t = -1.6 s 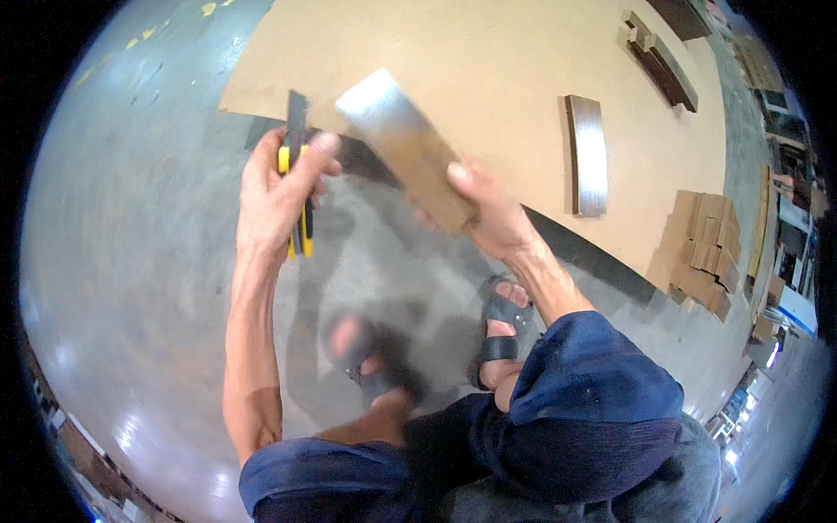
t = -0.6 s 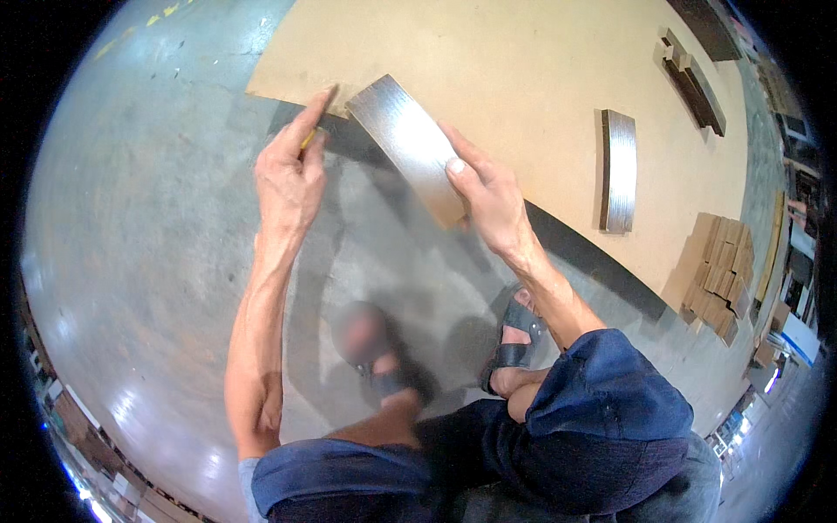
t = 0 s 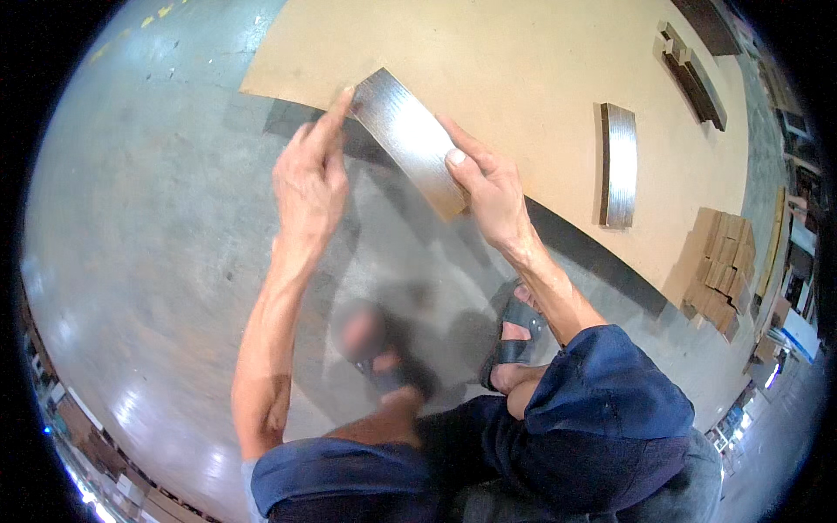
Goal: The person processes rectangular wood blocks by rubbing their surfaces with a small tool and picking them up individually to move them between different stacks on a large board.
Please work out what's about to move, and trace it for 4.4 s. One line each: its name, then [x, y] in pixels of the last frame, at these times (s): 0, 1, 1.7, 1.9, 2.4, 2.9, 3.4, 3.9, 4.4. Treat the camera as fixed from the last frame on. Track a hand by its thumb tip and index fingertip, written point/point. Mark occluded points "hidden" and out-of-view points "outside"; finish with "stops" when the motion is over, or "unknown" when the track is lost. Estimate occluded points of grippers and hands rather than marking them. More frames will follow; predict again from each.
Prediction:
yellow and black utility knife: hidden [399, 290] hidden hidden hidden hidden [392, 261] [307, 229] [366, 240]
glossy brown wood block: [409, 144] [406, 143] [408, 148] [400, 156] [403, 156] [415, 155] [403, 144] [415, 220] [411, 148]
left hand: [338, 150]/[358, 98] [422, 294]/[469, 257] [341, 176]/[363, 132] [355, 179]/[376, 133] [346, 172]/[360, 127] [326, 170]/[341, 121] [407, 261]/[447, 214] [327, 200]/[325, 189] [383, 200]/[364, 197]
right hand: [453, 158]/[441, 128] [451, 157]/[438, 128] [457, 159]/[439, 133] [450, 164]/[435, 138] [455, 162]/[436, 137] [465, 162]/[447, 138] [451, 155]/[437, 133] [459, 212]/[428, 183] [415, 177]/[435, 128]

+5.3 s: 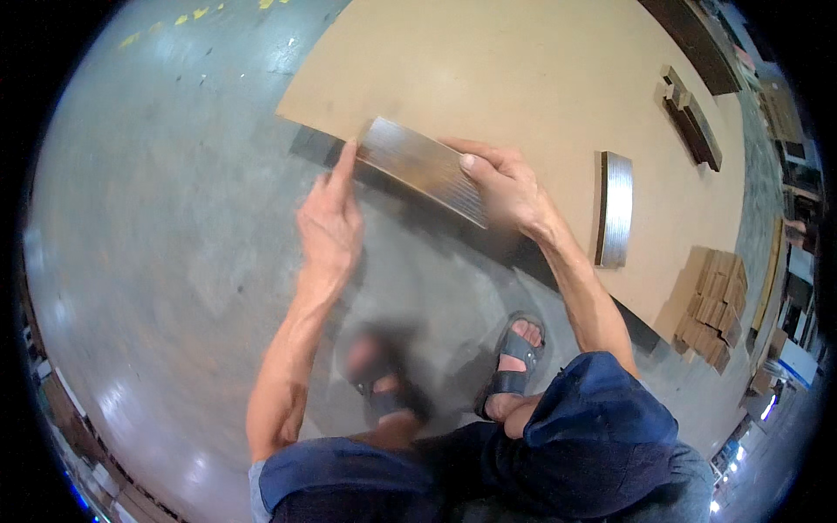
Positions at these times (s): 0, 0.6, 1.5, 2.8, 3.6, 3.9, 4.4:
yellow and black utility knife: hidden hidden [341, 155] [337, 168] [379, 230] [395, 254] [359, 241]
glossy brown wood block: [425, 171] [427, 167] [422, 158] [424, 168] [420, 164] [420, 178] [391, 208]
left hand: [344, 190]/[356, 148] [393, 218]/[414, 167] [341, 165]/[347, 118] [347, 171]/[342, 124] [410, 231]/[438, 168] [412, 259]/[452, 206] [386, 209]/[373, 204]
right hand: [464, 162]/[445, 149] [468, 160]/[449, 146] [463, 152]/[441, 140] [467, 162]/[445, 154] [462, 158]/[436, 153] [457, 169]/[436, 159] [437, 223]/[425, 192]

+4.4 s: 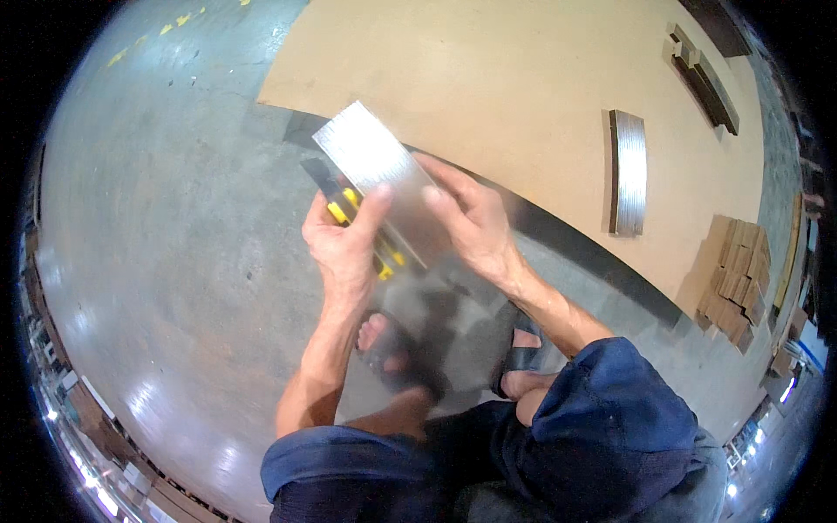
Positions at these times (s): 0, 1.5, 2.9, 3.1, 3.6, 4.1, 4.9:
yellow and black utility knife: [353, 220] [286, 182] [356, 266] [379, 270] [387, 287] [392, 282] [389, 280]
glossy brown wood block: [383, 183] [404, 201] [624, 163] [626, 167] [602, 162] [631, 156] [694, 222]
glossy brown wood block: [628, 171] [628, 171] [628, 171] [628, 171] [628, 171] [625, 162] [683, 228]
left hand: [377, 184]/[366, 181] [290, 162]/[297, 166] [358, 255]/[344, 219] [376, 243]/[361, 209] [388, 259]/[371, 229] [391, 251]/[374, 219] [370, 224]/[383, 216]
right hand: [431, 193]/[419, 163] [453, 201]/[438, 169] [644, 191]/[643, 160] [647, 192]/[658, 172] [586, 197]/[630, 155] [610, 189]/[647, 150] [713, 142]/[737, 109]

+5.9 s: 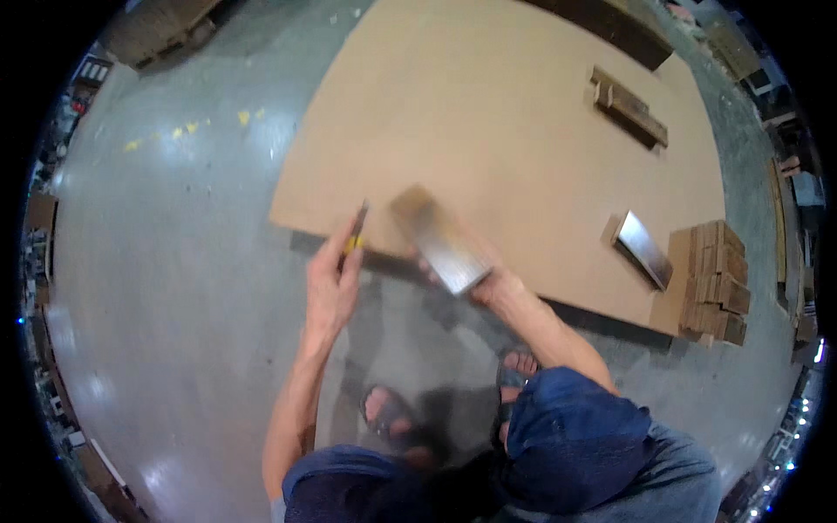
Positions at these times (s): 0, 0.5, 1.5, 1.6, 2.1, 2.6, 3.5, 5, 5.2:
yellow and black utility knife: [352, 245] [367, 247] [369, 271] [368, 271] [364, 274] [360, 277] hidden [419, 375] [359, 288]
brown wood block with dark patch: [439, 241] [426, 265] [430, 287] [427, 286] [427, 282] [429, 274] [422, 286] [414, 292] [415, 289]
left hand: [355, 254]/[352, 220] [360, 256]/[366, 222] [360, 283]/[370, 251] [364, 292]/[378, 258] [364, 296]/[379, 255] [357, 285]/[361, 250] [367, 270]/[381, 237] [437, 379]/[479, 355] [357, 296]/[372, 262]
right hand: [463, 217]/[420, 224] [447, 235]/[403, 256] [449, 260]/[414, 277] [449, 259]/[417, 274] [444, 258]/[413, 273] [446, 250]/[413, 260] [438, 262]/[401, 273] [425, 272]/[396, 284] [428, 268]/[394, 277]

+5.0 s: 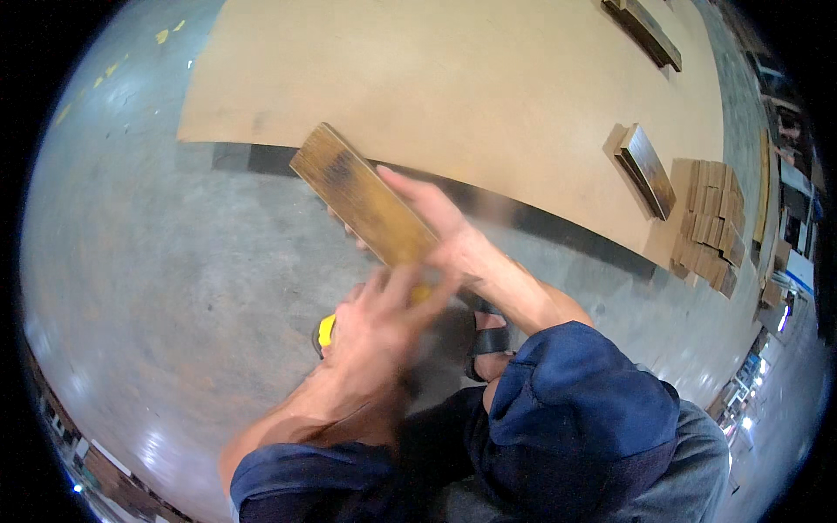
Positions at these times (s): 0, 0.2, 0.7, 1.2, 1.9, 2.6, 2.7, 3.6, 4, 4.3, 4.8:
yellow and black utility knife: [379, 309] [293, 200] [356, 296] [361, 267] [367, 307] [285, 248] [272, 245] [316, 239] hidden hidden hidden
brown wood block with dark patch: [366, 197] [368, 194] [367, 186] [355, 187] [370, 187] [359, 157] [348, 166] [388, 183] [390, 183] [388, 188] [378, 187]
left hand: [402, 311]/[456, 280] [291, 210]/[307, 163] [362, 306]/[402, 273] [376, 278]/[423, 231] [366, 307]/[398, 273] [286, 213]/[285, 201] [280, 212]/[275, 199] [334, 217]/[355, 173] [297, 194]/[307, 146] [296, 202]/[304, 151] [297, 201]/[296, 152]
right hand: [381, 171]/[343, 189] [385, 165]/[340, 180] [392, 159]/[346, 172] [379, 164]/[343, 179] [388, 156]/[345, 171] [382, 206]/[366, 104] [390, 215]/[363, 112] [444, 174]/[405, 162] [442, 180]/[404, 170] stops

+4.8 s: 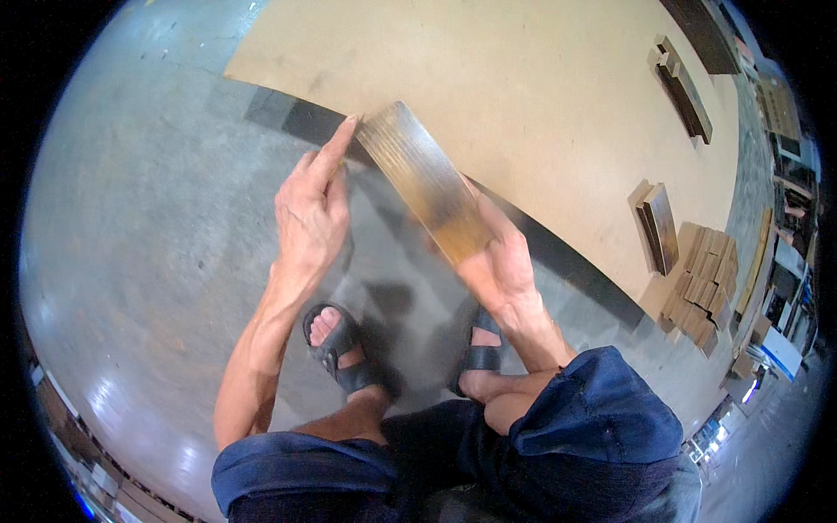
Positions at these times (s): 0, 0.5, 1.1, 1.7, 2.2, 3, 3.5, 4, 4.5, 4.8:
yellow and black utility knife: hidden [333, 168] [362, 230] [392, 289] [333, 132] hidden hidden [342, 214] [346, 236] [378, 258]
brown wood block with dark patch: [422, 183] [418, 180] [422, 176] [419, 169] [423, 177] [410, 179] [404, 176] [405, 178] [419, 210] [432, 240]
left hand: [335, 174]/[350, 123] [336, 174]/[347, 120] [355, 206]/[387, 146] [399, 290]/[446, 253] [331, 139]/[359, 81] [357, 194]/[402, 132] [376, 232]/[416, 163] [379, 194]/[353, 161] [394, 224]/[386, 190] [401, 241]/[407, 238]
right hand: [484, 193]/[444, 175] [482, 192]/[444, 175] [480, 189]/[444, 172] [477, 186]/[446, 171] [467, 195]/[445, 179] [461, 192]/[440, 179] [455, 188]/[430, 176] [441, 211]/[446, 179] [462, 185]/[417, 178] [455, 185]/[422, 179]

